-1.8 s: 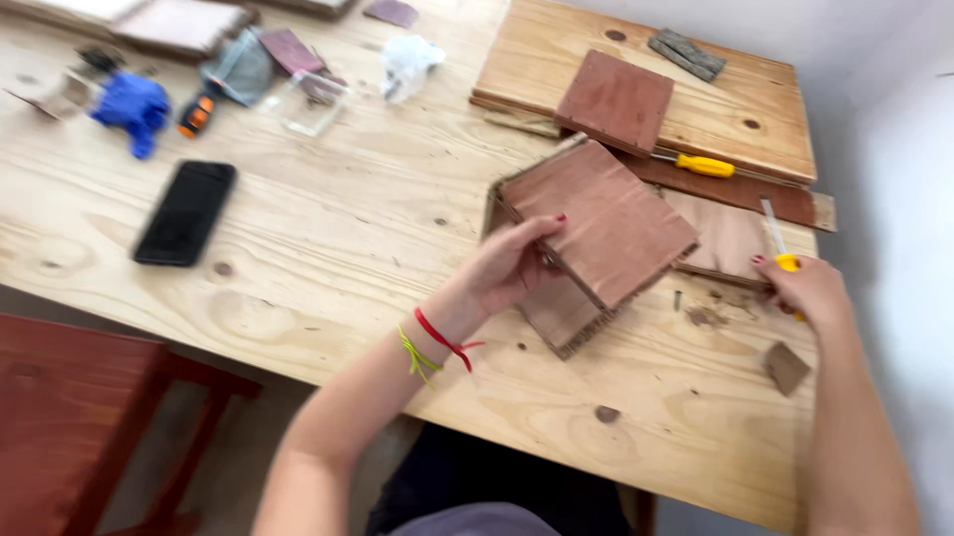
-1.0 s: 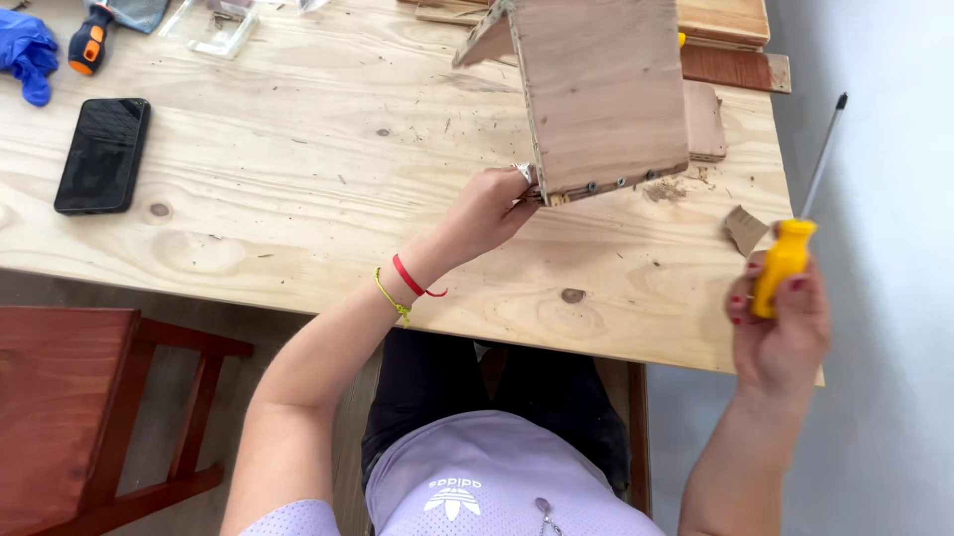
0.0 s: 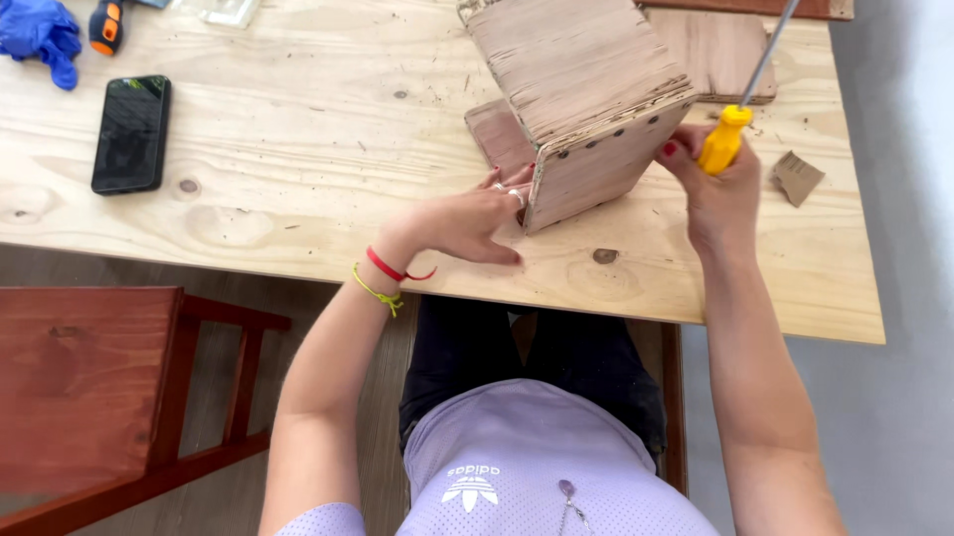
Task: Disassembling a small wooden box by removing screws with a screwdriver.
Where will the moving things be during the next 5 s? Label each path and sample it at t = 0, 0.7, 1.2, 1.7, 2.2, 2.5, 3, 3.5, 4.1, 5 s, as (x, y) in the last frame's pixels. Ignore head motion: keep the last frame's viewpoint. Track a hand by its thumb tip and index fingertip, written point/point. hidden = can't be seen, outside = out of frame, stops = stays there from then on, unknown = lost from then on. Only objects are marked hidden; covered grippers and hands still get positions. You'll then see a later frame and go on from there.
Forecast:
partly dismantled plywood box: (584, 104) (593, 112) (585, 120) (578, 109) (576, 113) (586, 120) (590, 173) (587, 174) (583, 169) (597, 182)
yellow-handled screwdriver: (741, 104) (603, 304) (599, 298) (599, 305) (598, 309) (598, 324) (630, 367) (637, 365) stops
left hand: (517, 249)/(512, 217) (555, 223)/(556, 215) (535, 235)/(545, 218) (535, 235)/(567, 197) (547, 232)/(563, 208) (577, 222)/(577, 220) (597, 278)/(584, 278) (599, 272)/(586, 267) (596, 275)/(585, 270) (605, 274)/(588, 270)
right hand: (666, 146)/(694, 152) (607, 334)/(618, 332) (605, 327)/(614, 324) (607, 333)/(616, 324) (613, 331)/(615, 313) (610, 348)/(610, 334) (653, 388)/(653, 380) (675, 385)/(646, 363) (652, 381)/(651, 360) (643, 381)/(657, 358)

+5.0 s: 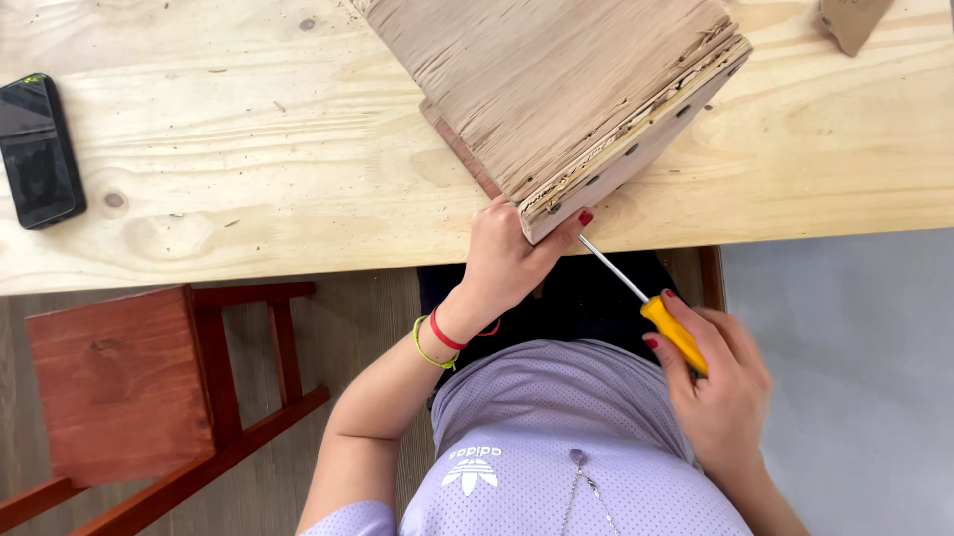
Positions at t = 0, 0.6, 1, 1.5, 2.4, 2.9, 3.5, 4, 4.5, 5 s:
partly dismantled plywood box: (559, 92) (546, 88) (549, 96) (547, 95) (538, 85) (536, 100) (453, 107) (452, 110) (456, 106) (459, 102)
yellow-handled screwdriver: (648, 304) (626, 231) (625, 249) (617, 253) (602, 256) (601, 273) (774, 115) (822, 3) (622, 297) (609, 296)
left hand: (587, 215)/(569, 209) (571, 224)/(558, 222) (584, 238)/(568, 220) (580, 248)/(568, 217) (579, 242)/(561, 217) (582, 226)/(560, 226) (506, 231)/(491, 205) (514, 233)/(508, 211) (518, 237)/(516, 229) (515, 230)/(513, 230)
right hand: (653, 326)/(668, 296) (565, 238)/(605, 252) (576, 240)/(602, 253) (581, 245)/(605, 264) (565, 241)/(588, 245) (573, 247)/(591, 264) (716, 131)/(739, 157) (775, 67)/(777, 25) (633, 327)/(632, 306) (621, 323)/(622, 310)

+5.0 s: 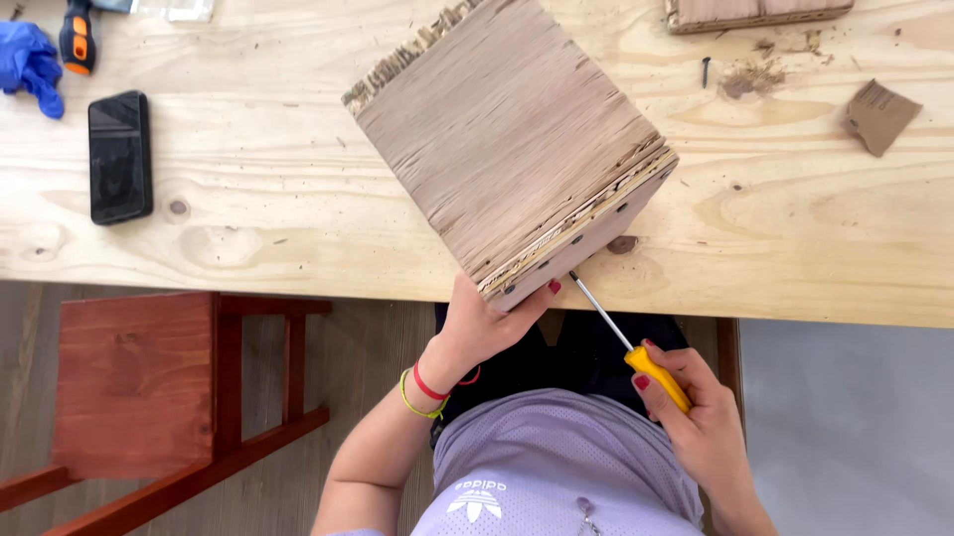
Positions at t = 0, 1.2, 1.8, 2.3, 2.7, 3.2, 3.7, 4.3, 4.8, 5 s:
yellow-handled screwdriver: (632, 351) (630, 353) (636, 351) (641, 347) (639, 351) (640, 353) (641, 354) (728, 368) (597, 289) (607, 288)
left hand: (551, 278)/(550, 277) (552, 279)/(550, 272) (551, 279)/(552, 279) (549, 280)/(549, 278) (551, 279)/(552, 279) (553, 280)/(552, 280) (554, 280)/(552, 281) (552, 280)/(554, 256) stops
right hand: (642, 380)/(644, 367) (666, 398)/(653, 352) (653, 384)/(652, 358) (673, 389)/(709, 357) (657, 388)/(653, 361) (660, 403)/(672, 352) (679, 385)/(666, 363) (671, 381)/(687, 385) (580, 283)/(600, 291) (574, 285)/(602, 287)

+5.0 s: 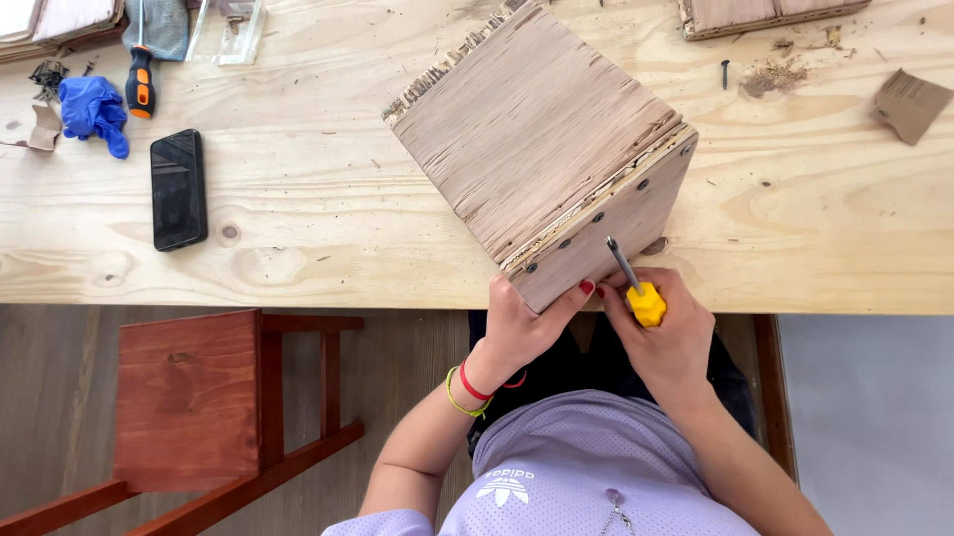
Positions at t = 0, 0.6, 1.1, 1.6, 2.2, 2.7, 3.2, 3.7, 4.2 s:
partly dismantled plywood box: (549, 161) (539, 158) (526, 161) (522, 159) (529, 170) (532, 166) (533, 166) stops
yellow-handled screwdriver: (638, 289) (617, 319) (783, 134) (786, 181) (680, 351) (669, 358) (676, 349) (676, 350) (689, 343)
left hand: (586, 277)/(579, 262) (581, 281)/(576, 264) (563, 279)/(556, 281) (559, 277)/(554, 267) (564, 287)/(559, 288) (568, 288)/(559, 284) (569, 288)/(561, 274) (566, 286)/(560, 284) (566, 287)/(554, 289)
right hand: (604, 288)/(633, 288) (599, 286)/(617, 311) (737, 177)/(752, 179) (803, 209)/(781, 189) (700, 381)/(701, 367) (695, 380)/(688, 376) (700, 373)/(694, 370) (691, 381)/(692, 366) (697, 369)/(700, 355)

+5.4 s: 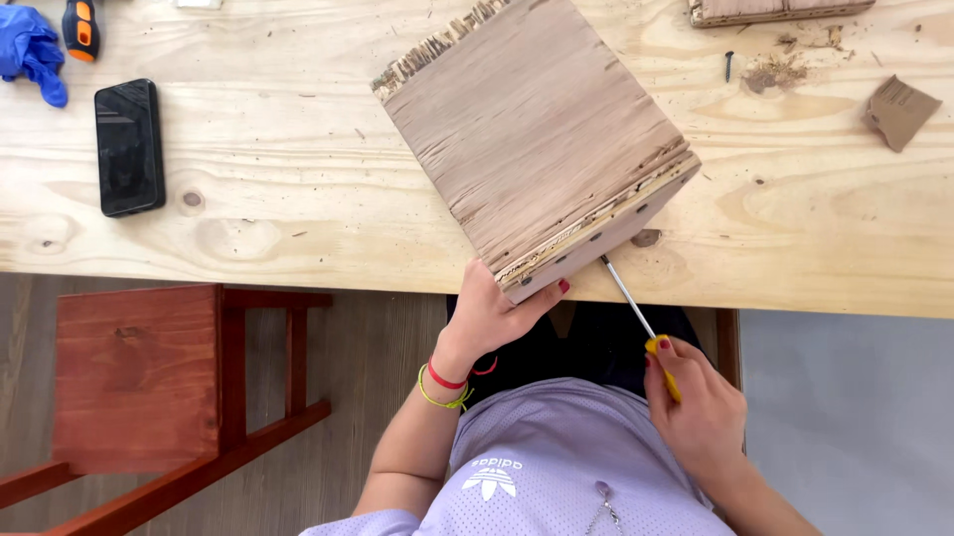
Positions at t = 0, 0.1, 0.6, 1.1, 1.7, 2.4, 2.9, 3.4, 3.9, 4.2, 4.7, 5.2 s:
partly dismantled plywood box: (540, 149) (538, 149) (534, 151) (548, 163) (549, 155) (577, 124) (578, 131) (564, 131) (566, 134) (565, 129) (557, 139) (553, 142)
yellow-handled screwdriver: (653, 338) (659, 333) (661, 339) (668, 342) (760, 340) (651, 352) (652, 347) (650, 346) (663, 335) (652, 341) (673, 332) (656, 350)
left hand: (562, 278)/(549, 278) (562, 277)/(548, 279) (561, 277)/(547, 273) (565, 285)/(563, 273) (564, 274)/(549, 233) (566, 266)/(550, 259) (571, 269)/(563, 256) (570, 273)/(565, 254) (573, 272)/(569, 242) (575, 268)/(574, 243) (567, 267)/(567, 237) (566, 275)/(565, 259)
right hand: (657, 360)/(665, 348) (660, 349)/(664, 348) (694, 368)/(671, 338) (674, 367)/(680, 354) (778, 362)/(756, 344) (675, 382)/(635, 366) (679, 371)/(634, 364) (685, 366)/(637, 361) (661, 365)/(681, 338) (685, 368)/(655, 351) (668, 361)/(675, 340) (673, 369)/(654, 357)

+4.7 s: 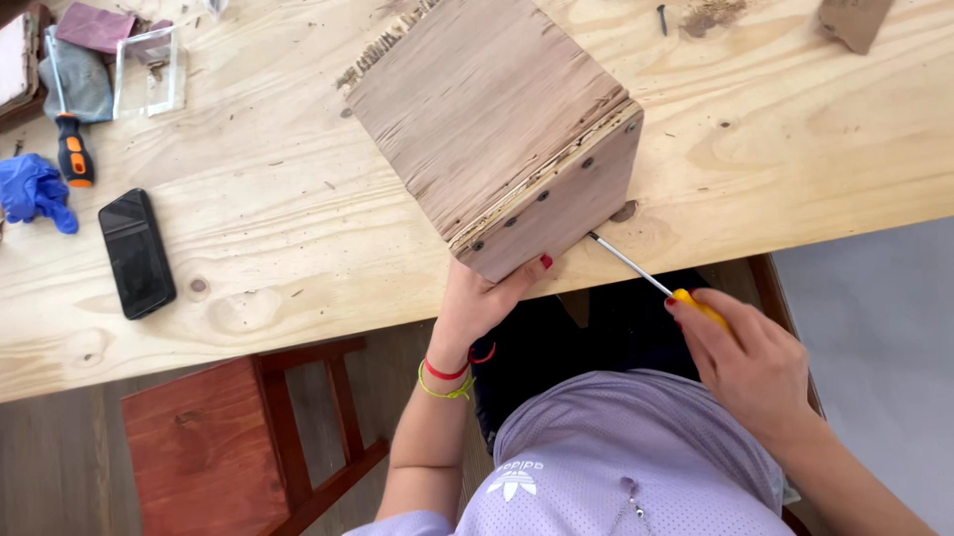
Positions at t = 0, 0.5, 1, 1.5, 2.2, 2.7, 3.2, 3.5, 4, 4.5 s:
partly dismantled plywood box: (499, 137) (500, 140) (501, 115) (447, 49) (523, 91) (504, 90) (501, 87) (512, 80) (533, 145) (536, 163)
yellow-handled screwdriver: (674, 295) (664, 316) (711, 284) (686, 270) (729, 250) (709, 237) (717, 239) (732, 226) (773, 234) hidden
left hand: (544, 258)/(536, 228) (548, 265)/(543, 249) (532, 230)/(518, 200) (450, 113)/(452, 67) (571, 211)/(559, 201) (568, 185)/(544, 221) (573, 181)/(569, 197) (588, 169)/(576, 198) (594, 178)/(589, 200) (600, 183)/(573, 221)
right hand: (676, 325)/(678, 302) (686, 332)/(665, 324) (715, 315)/(725, 279) (699, 301)/(689, 264) (751, 280)/(742, 228) (747, 272)/(731, 223) (753, 276)/(740, 227) (786, 250)/(744, 226) (806, 258)/(787, 216) unknown

